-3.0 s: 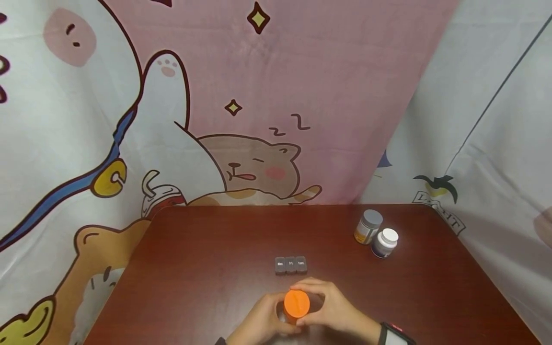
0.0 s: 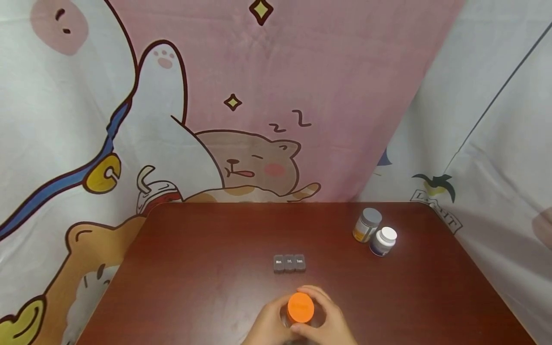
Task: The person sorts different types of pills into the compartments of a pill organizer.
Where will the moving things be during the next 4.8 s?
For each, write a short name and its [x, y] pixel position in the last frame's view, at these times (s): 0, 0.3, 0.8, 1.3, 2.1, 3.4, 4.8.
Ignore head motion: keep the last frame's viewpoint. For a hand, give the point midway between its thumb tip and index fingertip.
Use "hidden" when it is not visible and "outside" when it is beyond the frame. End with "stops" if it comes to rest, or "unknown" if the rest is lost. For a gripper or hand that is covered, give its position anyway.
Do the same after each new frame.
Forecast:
orange pill bottle: [298, 318] [298, 318] [298, 313] [296, 302] stops
orange bottle cap: [300, 307] [301, 307] [301, 301] [297, 290] stops
left hand: [306, 317] [306, 324] [305, 317] [303, 303] [302, 311] stops
right hand: [294, 312] [295, 314] [298, 305] [299, 298] stops

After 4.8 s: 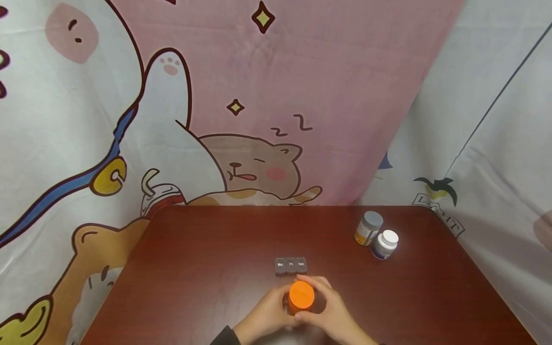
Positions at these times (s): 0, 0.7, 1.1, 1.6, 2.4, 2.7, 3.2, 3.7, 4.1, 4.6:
orange bottle cap: [302, 294] [303, 294] [307, 285] [337, 271] hidden hidden [357, 294] [358, 290] hidden hidden
left hand: [306, 311] [306, 311] [305, 312] [305, 311] [305, 310] [304, 309] [304, 311] [306, 309] [300, 309] [286, 266]
right hand: [296, 300] [298, 298] [302, 287] [336, 273] [376, 288] unknown

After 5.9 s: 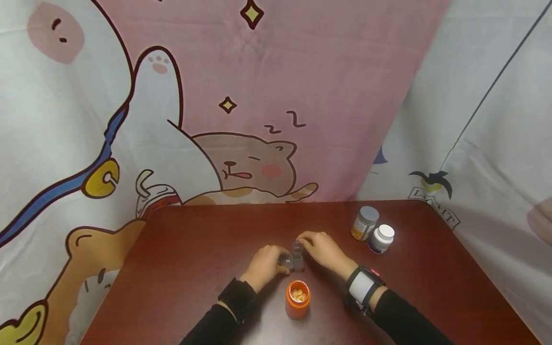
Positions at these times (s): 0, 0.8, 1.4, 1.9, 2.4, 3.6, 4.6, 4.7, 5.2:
orange pill bottle: [298, 300] [297, 300] [306, 287] [319, 257] [314, 258] [308, 256] stops
right hand: [297, 243] [298, 302] [301, 291] [315, 263] [314, 261] [311, 252] [309, 250] [310, 250] [314, 255]

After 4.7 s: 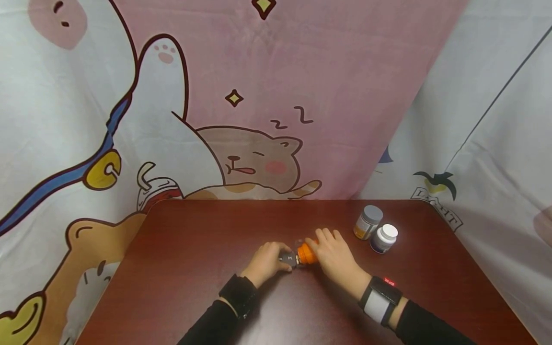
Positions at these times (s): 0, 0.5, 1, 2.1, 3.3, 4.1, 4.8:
orange pill bottle: [309, 254] [313, 255] [318, 262] [305, 311] stops
orange bottle cap: [365, 289] [365, 289] [365, 289] [365, 289] [360, 288] [350, 274] [312, 300]
left hand: [290, 264] [290, 264] [291, 264] [291, 264] [291, 309] [310, 321] [311, 318]
right hand: [313, 248] [317, 254] [316, 266] [298, 319] [349, 291] [343, 276] [311, 305]

